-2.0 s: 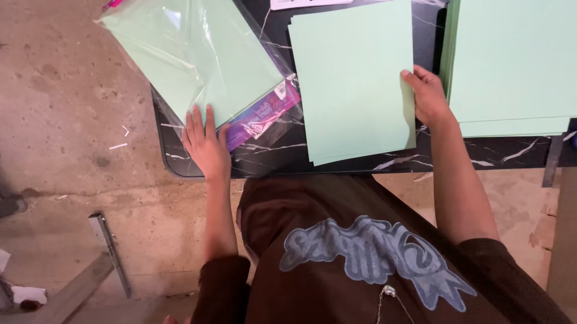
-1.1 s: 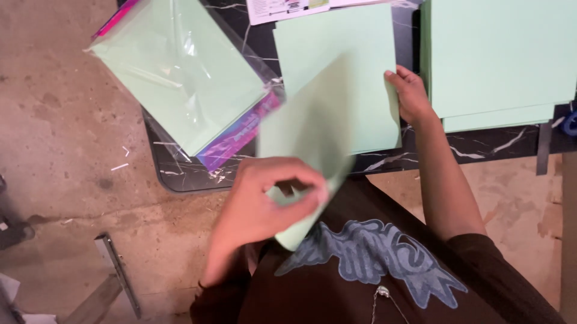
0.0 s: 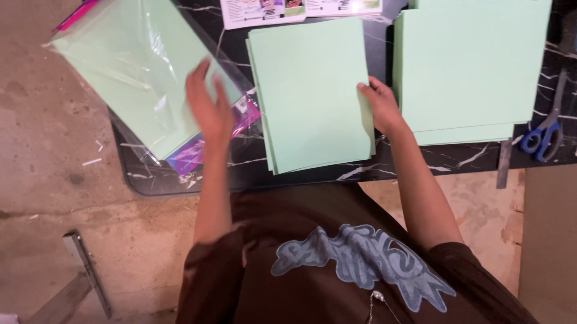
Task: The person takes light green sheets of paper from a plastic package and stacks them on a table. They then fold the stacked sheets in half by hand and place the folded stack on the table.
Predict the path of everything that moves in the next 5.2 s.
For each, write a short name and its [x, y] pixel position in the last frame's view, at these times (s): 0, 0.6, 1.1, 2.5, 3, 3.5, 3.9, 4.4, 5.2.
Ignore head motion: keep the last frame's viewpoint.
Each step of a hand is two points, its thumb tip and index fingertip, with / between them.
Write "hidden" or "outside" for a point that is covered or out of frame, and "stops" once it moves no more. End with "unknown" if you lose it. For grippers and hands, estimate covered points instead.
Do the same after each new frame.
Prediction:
light green paper sheet: [144, 72] [142, 88] [169, 103] [317, 98] [317, 98] [317, 98] [317, 98] hidden hidden
light green paper sheet: hidden hidden hidden [153, 68] [154, 75] [193, 121] [296, 210] [296, 133] [315, 113]
left hand: [215, 76]/[207, 60] [196, 140]/[186, 129] [208, 168]/[206, 169] [198, 134]/[191, 117] [190, 149]/[182, 136] [227, 194]/[229, 194] [206, 162]/[221, 155] [261, 71]/[259, 67] [185, 158]/[182, 146]
right hand: [360, 85]/[354, 80] [365, 83]/[360, 78] [367, 84]/[363, 78] [367, 79]/[347, 89] [393, 77]/[349, 83] [380, 89]/[355, 77] [381, 91]/[363, 79] [346, 103]/[345, 88] [352, 105]/[350, 95]

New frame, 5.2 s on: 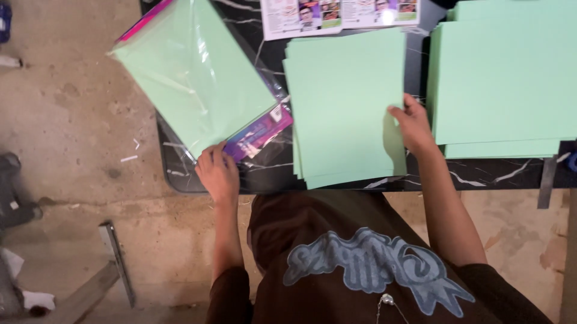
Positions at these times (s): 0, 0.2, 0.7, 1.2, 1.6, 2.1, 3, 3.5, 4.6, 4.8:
light green paper sheet: [194, 76] [198, 75] [249, 129] [362, 133] [360, 105] [355, 108] [355, 108] [355, 108] hidden hidden
light green paper sheet: hidden hidden hidden [204, 70] [204, 70] [204, 70] [237, 109] [342, 184] [380, 97] [380, 97]
left hand: [225, 154]/[223, 142] [233, 141]/[222, 127] [257, 198]/[257, 198] [327, 72]/[330, 71] [327, 52]/[322, 49] [221, 151]/[218, 136] [242, 184]/[243, 182] [259, 152]/[268, 150] [227, 132]/[216, 115] [232, 142]/[222, 127]
right hand: [390, 108]/[388, 98] [407, 110]/[406, 100] [404, 119]/[405, 106] [434, 92]/[390, 93] [445, 91]/[391, 94] [404, 143]/[394, 101] [391, 134]/[395, 104] [390, 123]/[393, 107] stops

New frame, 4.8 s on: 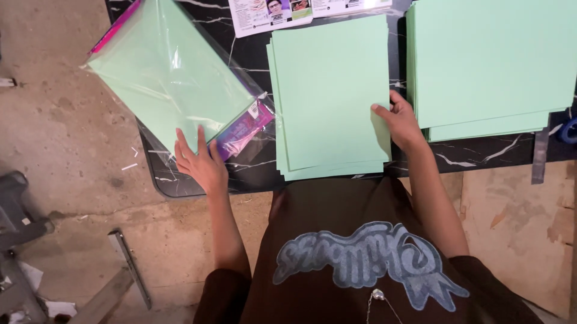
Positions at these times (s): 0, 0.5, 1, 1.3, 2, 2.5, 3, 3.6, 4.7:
light green paper sheet: [171, 76] [174, 73] [217, 120] [301, 158] [327, 102] [333, 92] [330, 90] [330, 90] hidden
light green paper sheet: hidden hidden hidden [171, 63] [171, 63] [171, 63] [171, 63] [182, 89] [338, 102]
left hand: [215, 142]/[201, 127] [212, 144]/[203, 131] [233, 186]/[230, 185] [254, 121]/[260, 122] [316, 33]/[310, 32] [310, 25]/[304, 18] [212, 143]/[198, 125] [218, 156]/[205, 141] [309, 34]/[319, 15]
right hand: [374, 106]/[374, 93] [376, 107]/[376, 93] [378, 104]/[377, 91] [379, 105]/[378, 93] [370, 98]/[371, 91] [367, 100]/[371, 92] [368, 100]/[370, 91] [372, 101]/[374, 91] [407, 83]/[379, 86]

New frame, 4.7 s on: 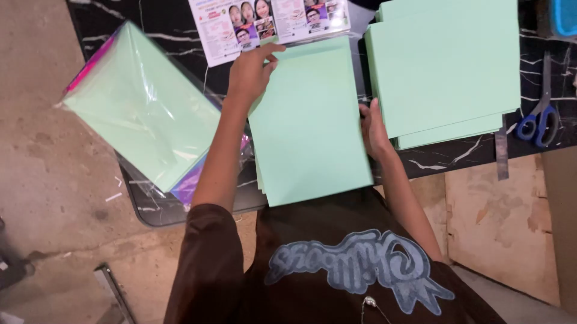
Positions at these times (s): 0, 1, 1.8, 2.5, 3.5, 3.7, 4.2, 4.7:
light green paper sheet: [144, 106] [144, 106] [170, 149] [305, 140] [297, 116] stops
light green paper sheet: hidden hidden hidden [144, 114] [144, 114] [144, 114] [152, 124] [160, 136]
left hand: [276, 66]/[282, 49] [200, 179]/[175, 167] [200, 208]/[197, 193] [255, 72]/[260, 63] [215, 162]/[180, 150] [219, 166]/[185, 153] [196, 178]/[176, 161] [190, 192]/[186, 180]
right hand: [373, 101]/[348, 105] [347, 121]/[345, 110] [348, 118]/[345, 107] [370, 103]/[352, 108] [337, 123]/[337, 110] [338, 121]/[337, 109] [342, 120]/[341, 108] [342, 118]/[342, 104]

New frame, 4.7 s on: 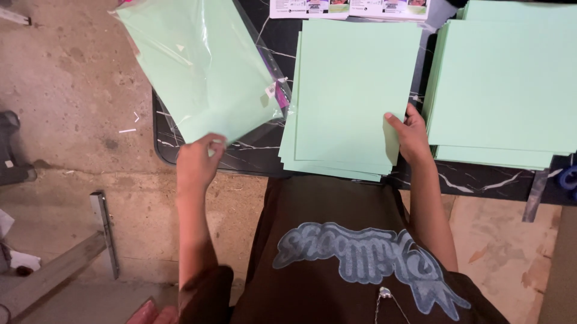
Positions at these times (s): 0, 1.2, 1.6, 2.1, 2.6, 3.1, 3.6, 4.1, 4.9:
light green paper sheet: [206, 76] [368, 97] [368, 97] [368, 97] [368, 97] [368, 97] hidden hidden hidden
light green paper sheet: hidden [191, 48] [191, 48] [197, 52] [230, 80] [333, 104] [347, 106] [351, 96] [351, 96]
light green paper sheet: hidden hidden hidden hidden hidden [196, 40] [196, 40] [196, 40] [197, 59]
left hand: [218, 142]/[217, 129] [288, 58]/[281, 33] [218, 121]/[203, 102] [217, 129]/[213, 120] [232, 152]/[228, 147] [332, 62]/[331, 56] [323, 39]/[321, 35] [264, 87]/[249, 65] [230, 127]/[206, 104]
right hand: [387, 114]/[390, 101] [380, 117]/[382, 107] [382, 114]/[382, 105] [385, 115]/[386, 106] [386, 115]/[387, 107] [384, 115]/[386, 105] [401, 104]/[386, 105] [387, 114]/[388, 102] [388, 115]/[387, 104]

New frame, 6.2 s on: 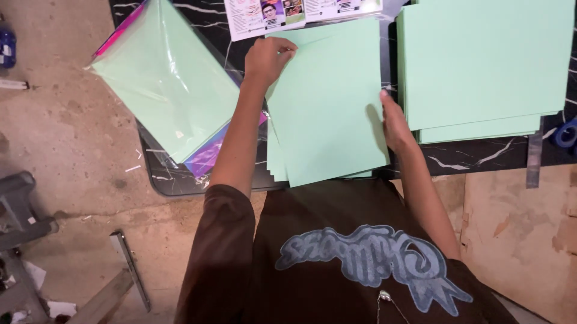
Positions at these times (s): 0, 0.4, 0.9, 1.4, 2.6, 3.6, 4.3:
light green paper sheet: [170, 79] [170, 79] [170, 79] [166, 91] [331, 101] stops
light green paper sheet: hidden hidden hidden hidden [169, 89] [169, 89] [177, 101]
left hand: [290, 53]/[292, 48] [258, 61]/[256, 46] [205, 146]/[187, 132] [203, 153]/[201, 147] [288, 48]/[288, 46] [216, 153]/[197, 139] [229, 157]/[211, 139]
right hand: [384, 93]/[376, 93] [363, 109]/[360, 100] [364, 109]/[361, 99] [365, 110]/[361, 99] [383, 94]/[369, 96] [369, 106]/[366, 97] [377, 102]/[370, 99]

